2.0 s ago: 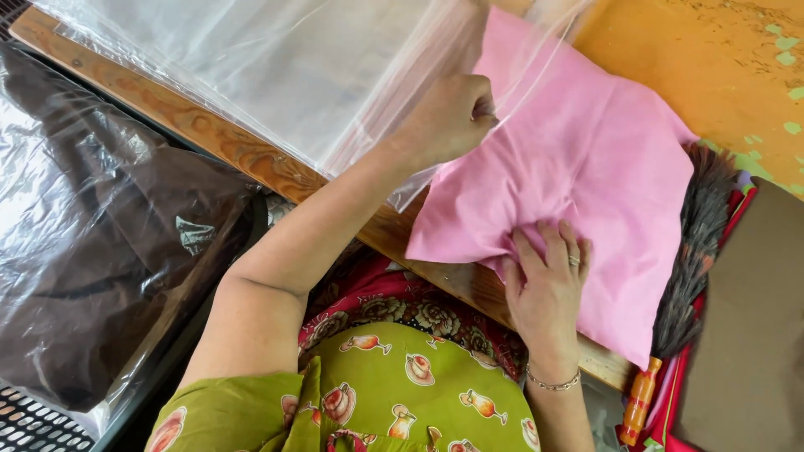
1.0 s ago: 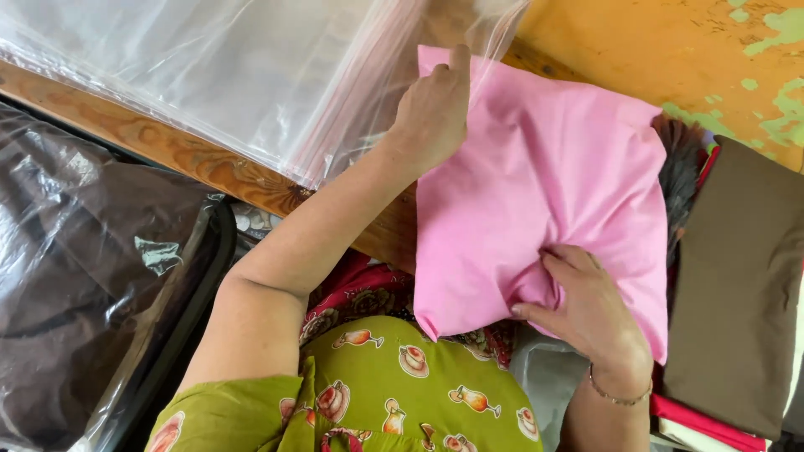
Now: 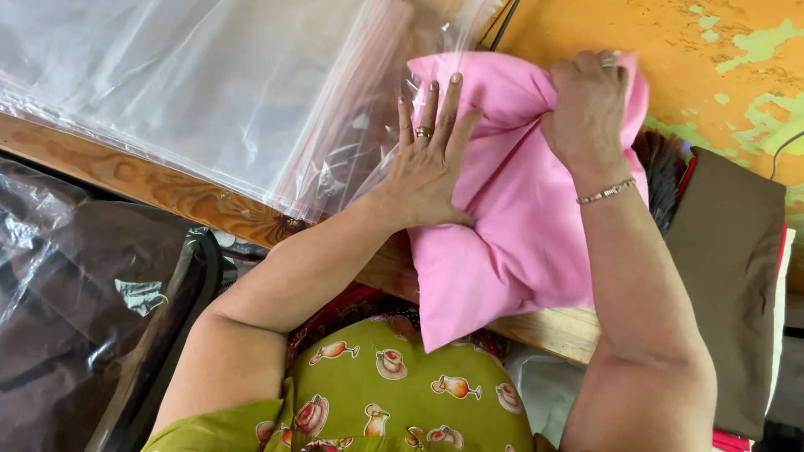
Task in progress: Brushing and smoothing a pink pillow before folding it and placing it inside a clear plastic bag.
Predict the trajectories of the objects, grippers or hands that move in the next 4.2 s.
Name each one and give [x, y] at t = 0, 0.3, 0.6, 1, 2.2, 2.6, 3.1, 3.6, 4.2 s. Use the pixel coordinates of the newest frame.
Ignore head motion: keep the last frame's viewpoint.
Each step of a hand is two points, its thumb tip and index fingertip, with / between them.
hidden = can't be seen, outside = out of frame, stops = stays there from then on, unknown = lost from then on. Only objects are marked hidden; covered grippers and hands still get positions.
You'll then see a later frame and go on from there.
pink pillow: [518, 195] [536, 209] [551, 222] [562, 211] [610, 211] [646, 208] [568, 249] [573, 247] [550, 250]
clear plastic zip bag: [308, 82] [285, 103] [292, 99] [292, 99] [306, 113] [320, 113] [324, 119] [353, 133] [370, 141]
left hand: [474, 224]/[476, 102] [472, 188]/[445, 114] [462, 170]/[455, 121] [456, 206]/[445, 153] [450, 140]/[430, 176] [445, 185]/[440, 184] [453, 189]/[448, 152] [461, 197]/[496, 150] [501, 199]/[552, 154]
right hand: [569, 112]/[556, 94] [606, 179]/[595, 191] [520, 304]/[566, 221] [587, 235]/[594, 198] [683, 202]/[675, 125] [730, 196]/[742, 118] [622, 229]/[579, 183] [624, 240]/[565, 191] [588, 240]/[541, 215]

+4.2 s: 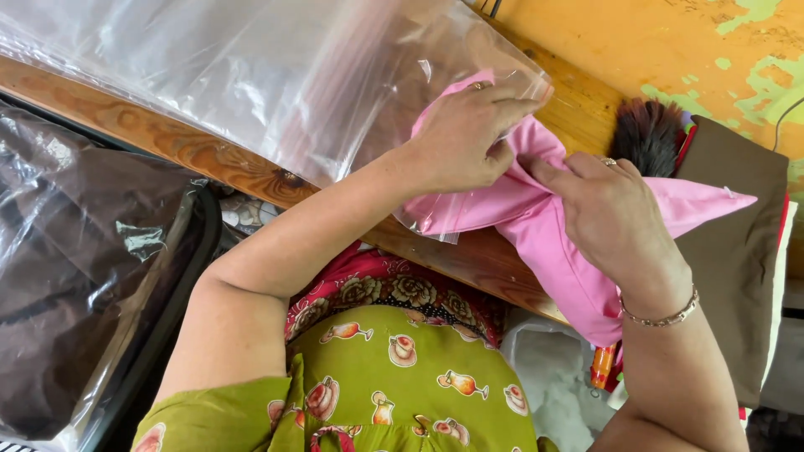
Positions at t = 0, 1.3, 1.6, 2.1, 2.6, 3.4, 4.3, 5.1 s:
pink pillow: [543, 201] [511, 206] [514, 203] [505, 206] [495, 159] [481, 146] [510, 118] [499, 89]
clear plastic zip bag: [364, 82] [372, 89] [376, 90] [375, 95] [379, 78] [401, 82] [474, 82] [471, 66]
left hand: [494, 147]/[544, 101] [507, 172]/[527, 128] [518, 167]/[540, 117] [501, 164]/[524, 120] [511, 163]/[543, 112] [521, 157]/[551, 112] [558, 144]/[546, 72] [494, 165]/[495, 107]
right hand: [579, 189]/[534, 165] [539, 137]/[555, 153] [547, 125]/[560, 131] [497, 240]/[526, 205] [508, 175]/[550, 114] [553, 245]/[566, 189] [589, 191]/[606, 171] [602, 147]/[606, 146]

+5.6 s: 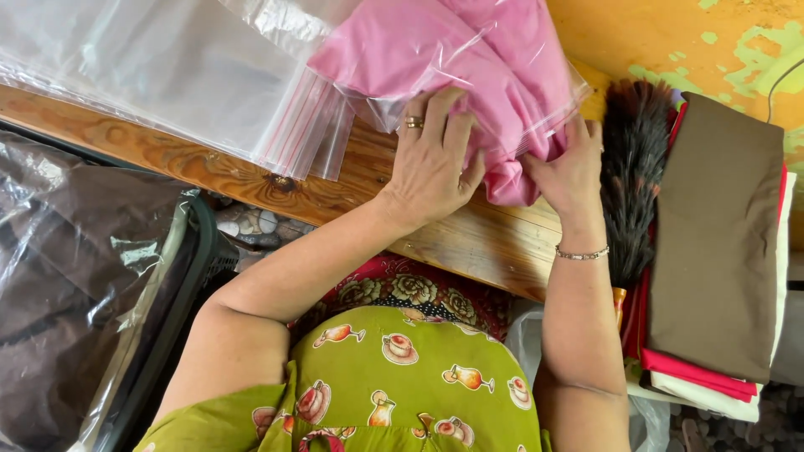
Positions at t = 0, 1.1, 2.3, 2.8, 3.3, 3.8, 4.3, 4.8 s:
pink pillow: [459, 69] [432, 101] [448, 108] [426, 88] [440, 102] [439, 102] [439, 118] [434, 111]
clear plastic zip bag: [433, 44] [420, 89] [436, 108] [423, 94] [434, 102] [436, 102] [439, 118] [440, 116]
left hand: [477, 150]/[470, 121] [566, 143]/[570, 80] [534, 149]/[527, 74] [562, 189]/[568, 127] [535, 144]/[528, 81] [531, 166]/[522, 93] [578, 154]/[580, 88] [591, 159]/[584, 94]
right hand: [521, 149]/[554, 119] [591, 145]/[607, 125] [647, 144]/[593, 122] [580, 151]/[547, 109] [567, 149]/[572, 140] [580, 137]/[573, 121] [615, 163]/[608, 160] [549, 234]/[539, 224]

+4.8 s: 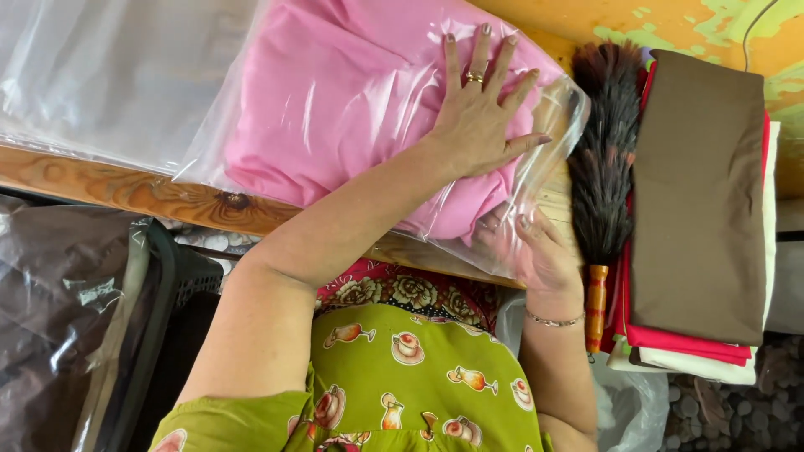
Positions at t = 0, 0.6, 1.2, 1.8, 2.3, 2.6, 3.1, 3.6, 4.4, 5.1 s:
pink pillow: [383, 107] [365, 106] [363, 102] [363, 100] [363, 105] [365, 110] [368, 116] stops
clear plastic zip bag: [389, 110] [374, 109] [378, 106] [374, 102] [377, 105] [381, 109] [385, 117] [379, 124] [378, 126] [373, 110]
left hand: [552, 138]/[540, 68] [521, 129]/[509, 68] [515, 130]/[511, 72] [509, 111]/[510, 74] [480, 112]/[450, 42] [462, 130]/[440, 51] [541, 108]/[535, 60] [523, 120]/[524, 70] [536, 120]/[538, 58] [522, 72]/[546, 39]
right hand: [517, 222]/[505, 213] [485, 208]/[481, 201] [536, 195]/[519, 189] [440, 213]/[479, 161] [448, 213]/[487, 161] [445, 216]/[482, 162] [445, 233]/[483, 170] [544, 154]/[562, 126] [548, 78]/[549, 82] [537, 77]/[523, 67]

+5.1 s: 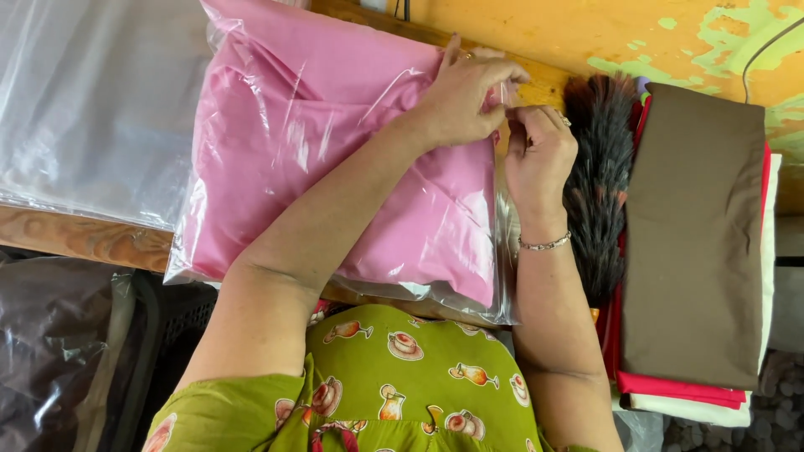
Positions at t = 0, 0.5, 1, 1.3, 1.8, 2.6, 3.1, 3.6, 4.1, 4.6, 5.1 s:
clear plastic zip bag: [354, 154] [356, 159] [364, 162] [365, 164] [361, 165] [359, 164] [359, 165] [360, 164] stops
left hand: [506, 115]/[530, 82] [507, 93]/[505, 97] [534, 175]/[537, 109] [517, 169]/[515, 114] [514, 164]/[518, 117] [522, 178]/[536, 137] [518, 174]/[529, 131] [518, 172]/[528, 127] [526, 176]/[532, 129] [527, 185]/[533, 139] [528, 181]/[533, 137]
right hand: [520, 123]/[506, 113] [518, 118]/[543, 102] [529, 125]/[540, 149] [517, 131]/[526, 156] [521, 220]/[526, 214] [510, 211]/[524, 207] [514, 270]/[530, 254] [517, 274]/[533, 260] [527, 271]/[526, 270] [526, 277]/[531, 278] [533, 272]/[533, 273]

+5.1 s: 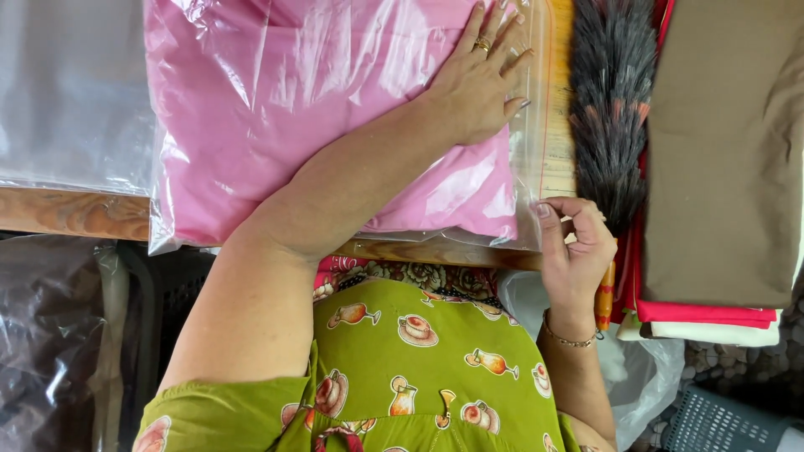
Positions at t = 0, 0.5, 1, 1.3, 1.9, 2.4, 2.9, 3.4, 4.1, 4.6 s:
left hand: [534, 103]/[538, 52] [536, 108]/[535, 46] [541, 105]/[541, 40] [567, 55]/[545, 18] [557, 100]/[545, 61] [535, 186]/[550, 125] [529, 176]/[531, 113] [531, 174]/[534, 112] [529, 169]/[533, 112] [532, 163]/[537, 107]
right hand: [542, 204]/[542, 206] [528, 249]/[531, 244] [534, 245]/[535, 240] [537, 242]/[537, 239] [539, 237]/[540, 234] [537, 241]/[551, 227] [539, 239]/[558, 227] [537, 235]/[552, 224] [542, 217]/[540, 202] [535, 172]/[529, 175]

